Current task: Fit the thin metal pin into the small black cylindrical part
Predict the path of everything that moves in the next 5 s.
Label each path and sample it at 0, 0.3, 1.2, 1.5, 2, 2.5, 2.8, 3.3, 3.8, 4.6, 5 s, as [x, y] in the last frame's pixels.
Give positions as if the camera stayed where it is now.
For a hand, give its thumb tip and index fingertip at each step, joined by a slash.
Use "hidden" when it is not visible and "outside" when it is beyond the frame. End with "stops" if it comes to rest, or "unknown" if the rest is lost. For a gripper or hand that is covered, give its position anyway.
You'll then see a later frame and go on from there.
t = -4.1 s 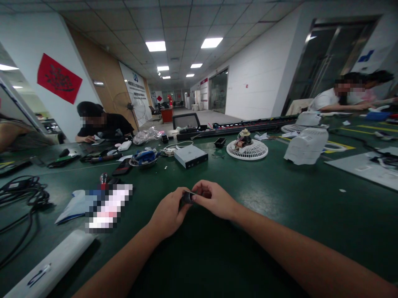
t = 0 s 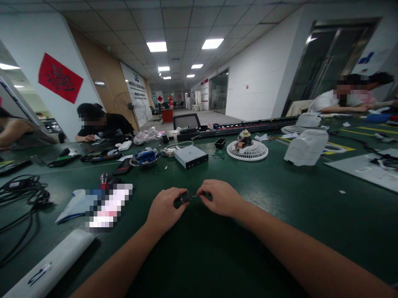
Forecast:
small black cylindrical part: [183, 197] [185, 201] [180, 195] [181, 196] [187, 198] [189, 201] [189, 204] [191, 204] [192, 206] [189, 201] [179, 194]
thin metal pin: [195, 196] [196, 196] [199, 187] [202, 177] [200, 185] [200, 186] [199, 193] [200, 190] [200, 191] [197, 189] [193, 189]
small round metal-rimmed cap: [188, 197] [195, 200] [196, 194] [196, 192] [191, 197] [192, 201] [193, 204] [194, 204] [194, 206] [192, 201] [184, 193]
left hand: [185, 202]/[188, 192] [186, 205]/[189, 193] [183, 198]/[181, 190] [182, 199]/[183, 190] [187, 203]/[190, 194] [193, 208]/[193, 197] [192, 209]/[195, 199] [191, 208]/[194, 198] [193, 211]/[196, 199] [193, 209]/[195, 197] [183, 199]/[183, 190]
right hand: [202, 196]/[198, 196] [203, 196]/[199, 196] [203, 191]/[197, 189] [195, 198]/[193, 189] [196, 197]/[193, 195] [195, 199]/[194, 197] [194, 203]/[194, 199] [192, 206]/[194, 199] [191, 206]/[195, 201] [191, 200]/[193, 196] [203, 192]/[199, 190]

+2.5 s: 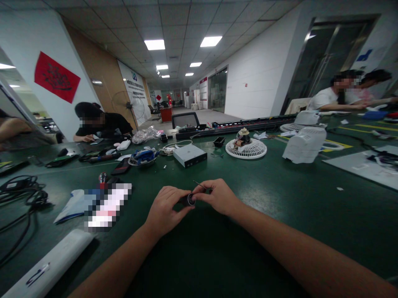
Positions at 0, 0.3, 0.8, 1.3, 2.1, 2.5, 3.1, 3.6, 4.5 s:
small black cylindrical part: [188, 199] [187, 203] [190, 203] [191, 204] [188, 200] [178, 193] [183, 199] [183, 200] [178, 194]
thin metal pin: [199, 185] [198, 191] [199, 189] [198, 190] [195, 187] [192, 188] [193, 196] [193, 195] [194, 207]
small round metal-rimmed cap: [191, 199] [192, 202] [193, 203] [193, 204] [191, 200] [183, 191] [189, 198] [189, 198] [197, 217]
left hand: [191, 206]/[191, 195] [191, 208]/[194, 197] [190, 206]/[193, 196] [192, 210]/[194, 198] [192, 207]/[193, 196] [182, 197]/[181, 189] [185, 203]/[188, 193] [185, 204]/[189, 194] [181, 197]/[181, 189]
right hand: [193, 198]/[192, 195] [193, 201]/[192, 198] [190, 204]/[192, 198] [189, 204]/[194, 199] [190, 198]/[192, 195] [202, 191]/[197, 189] [199, 197]/[195, 197] [200, 198]/[196, 198] [198, 230]/[198, 216]

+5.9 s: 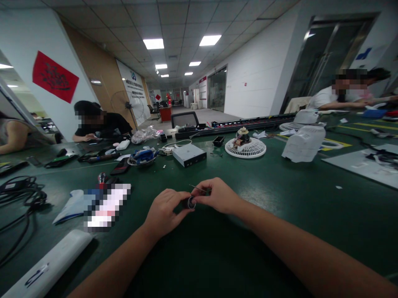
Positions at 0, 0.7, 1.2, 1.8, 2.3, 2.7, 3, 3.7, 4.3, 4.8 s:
small black cylindrical part: [189, 203] [189, 204] [179, 193] [182, 200] [182, 197] [183, 200] [184, 201] [189, 207] [179, 192] [181, 197]
thin metal pin: [196, 187] [197, 196] [193, 187] [191, 196] [197, 187] [197, 191] [196, 188] [196, 189] [192, 189] [192, 194]
small round metal-rimmed cap: [192, 203] [191, 204] [183, 191] [187, 199] [200, 205] [195, 201] [191, 199] [192, 206] [184, 192] [187, 197]
left hand: [191, 209]/[193, 198] [190, 208]/[193, 199] [182, 197]/[181, 187] [185, 204]/[188, 194] [184, 202]/[186, 193] [185, 205]/[187, 196] [190, 207]/[190, 195] [192, 212]/[195, 201] [182, 198]/[181, 188] [183, 202]/[184, 193]
right hand: [192, 202]/[191, 198] [193, 204]/[195, 204] [200, 189]/[198, 189] [198, 197]/[194, 197] [199, 199]/[203, 196] [196, 208]/[198, 203] [195, 198]/[191, 195] [191, 208]/[192, 198] [200, 191]/[197, 191] [200, 195]/[196, 195]

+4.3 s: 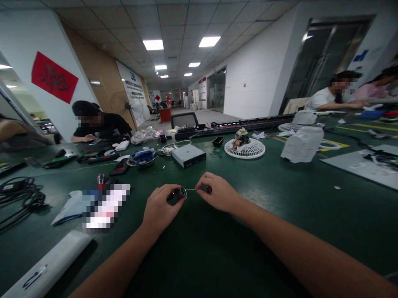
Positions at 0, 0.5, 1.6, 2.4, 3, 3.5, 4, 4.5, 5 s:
small black cylindrical part: [179, 193] [181, 197] [179, 198] [180, 199] [184, 201] [187, 205] [176, 194] [181, 200] [183, 200]
thin metal pin: [192, 190] [192, 195] [200, 190] [197, 190] [198, 183] [193, 189] [193, 185] [190, 199] [196, 195]
small round metal-rimmed cap: [183, 192] [186, 197] hidden hidden [191, 198] [192, 204] [182, 193] [187, 200] [194, 199]
left hand: [182, 199]/[181, 189] [183, 202]/[184, 193] [182, 202]/[183, 193] [183, 204]/[185, 194] [188, 207]/[189, 197] [191, 212]/[192, 201] [182, 199]/[180, 190] [186, 205]/[186, 194] [185, 205]/[187, 195]
right hand: [200, 192]/[197, 191] [199, 195]/[196, 195] [204, 201]/[207, 197] [201, 197]/[199, 195] [195, 197]/[193, 193] [192, 205]/[193, 201] [200, 190]/[197, 187] [196, 200]/[192, 200] [198, 200]/[204, 202]

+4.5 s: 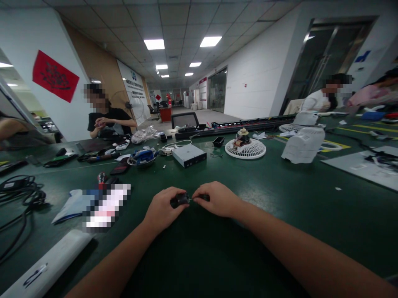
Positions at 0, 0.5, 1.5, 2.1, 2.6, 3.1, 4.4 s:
small black cylindrical part: [182, 199] [183, 200] [186, 206] [180, 197] [184, 203] [184, 204] [183, 200]
thin metal pin: [191, 199] [196, 195] [194, 192] [194, 190] [193, 202] [194, 204] [194, 195]
left hand: [186, 205]/[187, 193] [186, 205]/[188, 195] [190, 212]/[193, 201] [185, 202]/[185, 192] [187, 209]/[189, 199] [188, 210]/[190, 199] [186, 205]/[187, 196]
right hand: [196, 199]/[193, 200] [198, 199]/[204, 201] [194, 204]/[195, 200] [199, 191]/[199, 190] [199, 202]/[197, 202] [199, 203]/[197, 205] [194, 198]/[192, 198]

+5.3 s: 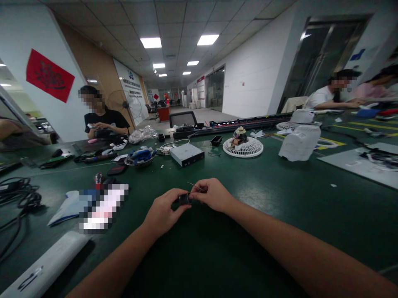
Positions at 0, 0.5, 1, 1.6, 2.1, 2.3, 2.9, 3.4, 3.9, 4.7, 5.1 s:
small black cylindrical part: [183, 200] [184, 207] [187, 210] [181, 200] [180, 199] [180, 201] [180, 201] [180, 199] [181, 199] [182, 202] [184, 203]
thin metal pin: [192, 185] [194, 195] [193, 197] [191, 196] [191, 198] [191, 197] [191, 196] [192, 194] [194, 190] [193, 190] [192, 187]
small round metal-rimmed cap: [189, 197] [191, 206] [193, 210] [188, 200] [185, 199] [186, 201] [187, 201] [191, 200] [186, 193] [188, 200] [189, 203]
left hand: [188, 206]/[189, 195] [190, 215]/[193, 202] [192, 219]/[194, 206] [185, 207]/[186, 197] [183, 206]/[184, 197] [184, 207]/[186, 198] [184, 206]/[186, 197] [183, 205]/[185, 196] [184, 206]/[186, 190] [187, 209]/[188, 193] [187, 210]/[188, 196]
right hand: [190, 197]/[191, 197] [193, 205]/[192, 202] [194, 209]/[193, 206] [193, 201]/[191, 193] [197, 199]/[195, 200] [197, 199]/[195, 199] [196, 198]/[194, 200] [197, 197]/[199, 197] [192, 196]/[188, 195] [190, 201]/[191, 200] [188, 203]/[193, 201]

